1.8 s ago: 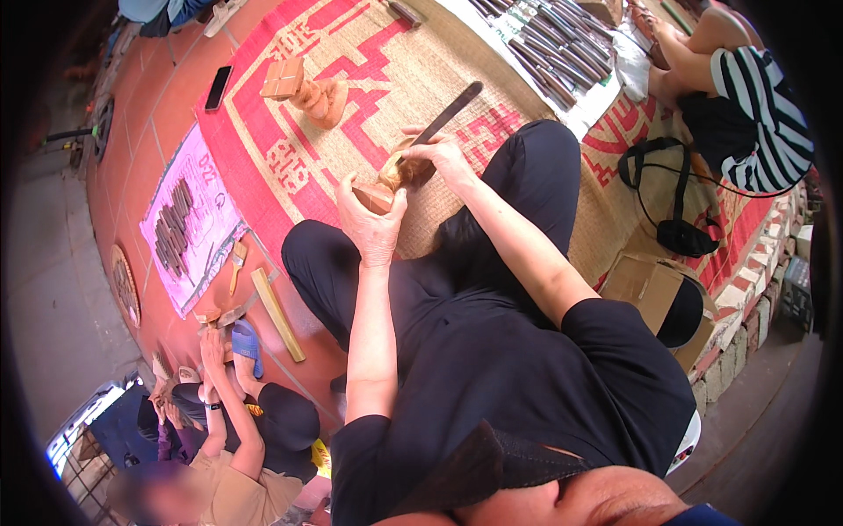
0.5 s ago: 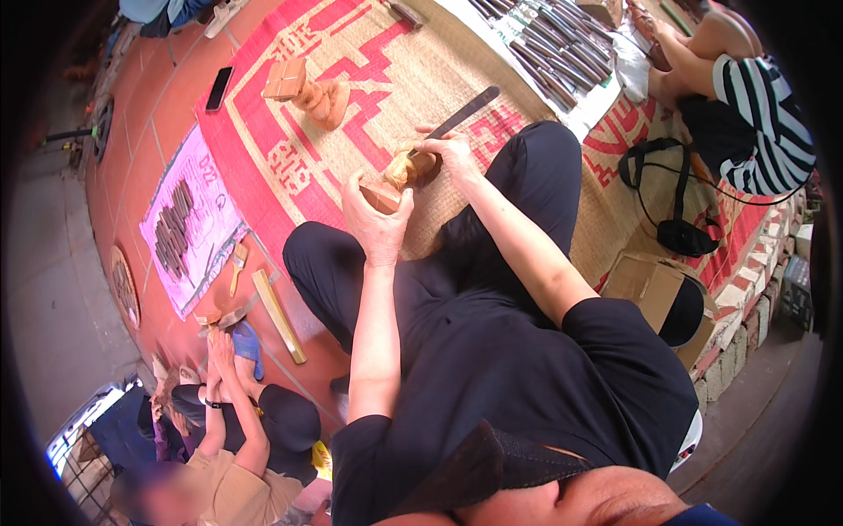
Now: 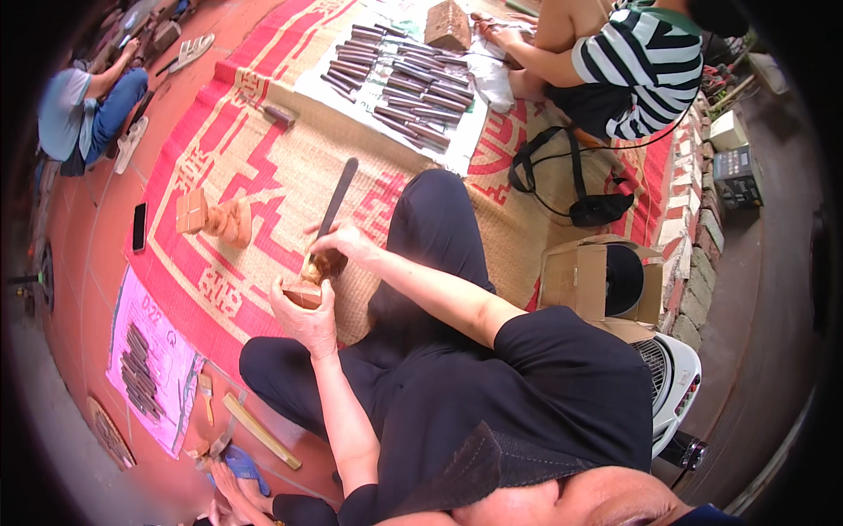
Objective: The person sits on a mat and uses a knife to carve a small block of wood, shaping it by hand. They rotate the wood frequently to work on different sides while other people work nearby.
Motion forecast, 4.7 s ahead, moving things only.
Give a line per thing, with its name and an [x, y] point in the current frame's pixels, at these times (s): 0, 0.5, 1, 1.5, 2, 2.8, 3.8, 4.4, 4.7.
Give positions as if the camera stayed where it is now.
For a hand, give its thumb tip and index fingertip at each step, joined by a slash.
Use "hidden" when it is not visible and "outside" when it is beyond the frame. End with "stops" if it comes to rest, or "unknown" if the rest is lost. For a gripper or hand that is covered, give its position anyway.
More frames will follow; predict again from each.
partly carved wooden figurine: [314, 276] [321, 268] [320, 269] [314, 273] [315, 271] [316, 269] [296, 267] stops
long flat steel carving knife: [335, 205] [349, 196] [351, 198] [336, 202] [340, 201] [350, 196] [351, 190] [346, 203] [348, 210]
right hand: [315, 250]/[309, 236] [322, 237]/[318, 228] [323, 237]/[319, 227] [316, 245]/[310, 235] [320, 242]/[314, 232] [325, 234]/[321, 226] [327, 234]/[326, 227] [320, 239]/[319, 235] [319, 240]/[315, 237]

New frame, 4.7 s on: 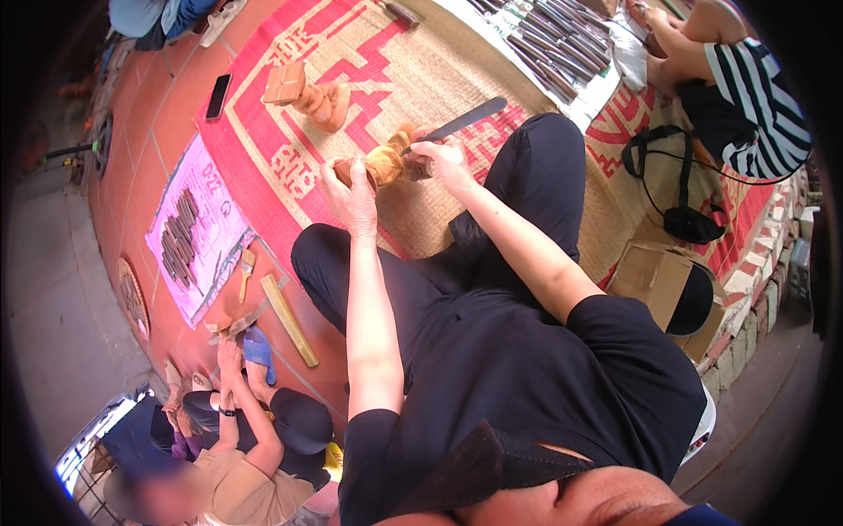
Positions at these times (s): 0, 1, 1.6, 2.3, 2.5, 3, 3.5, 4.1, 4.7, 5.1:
long flat steel carving knife: [457, 124] [453, 135] [451, 131] [454, 128] [452, 128] [449, 127] [450, 129] [443, 110] stops
left hand: [358, 158]/[341, 162] [374, 160]/[352, 161] [378, 158]/[353, 160] [379, 153]/[353, 156] [379, 152]/[354, 154] [375, 154]/[349, 156] [375, 154]/[350, 157] [374, 151]/[349, 155] [375, 142]/[349, 144] [378, 141]/[352, 143]

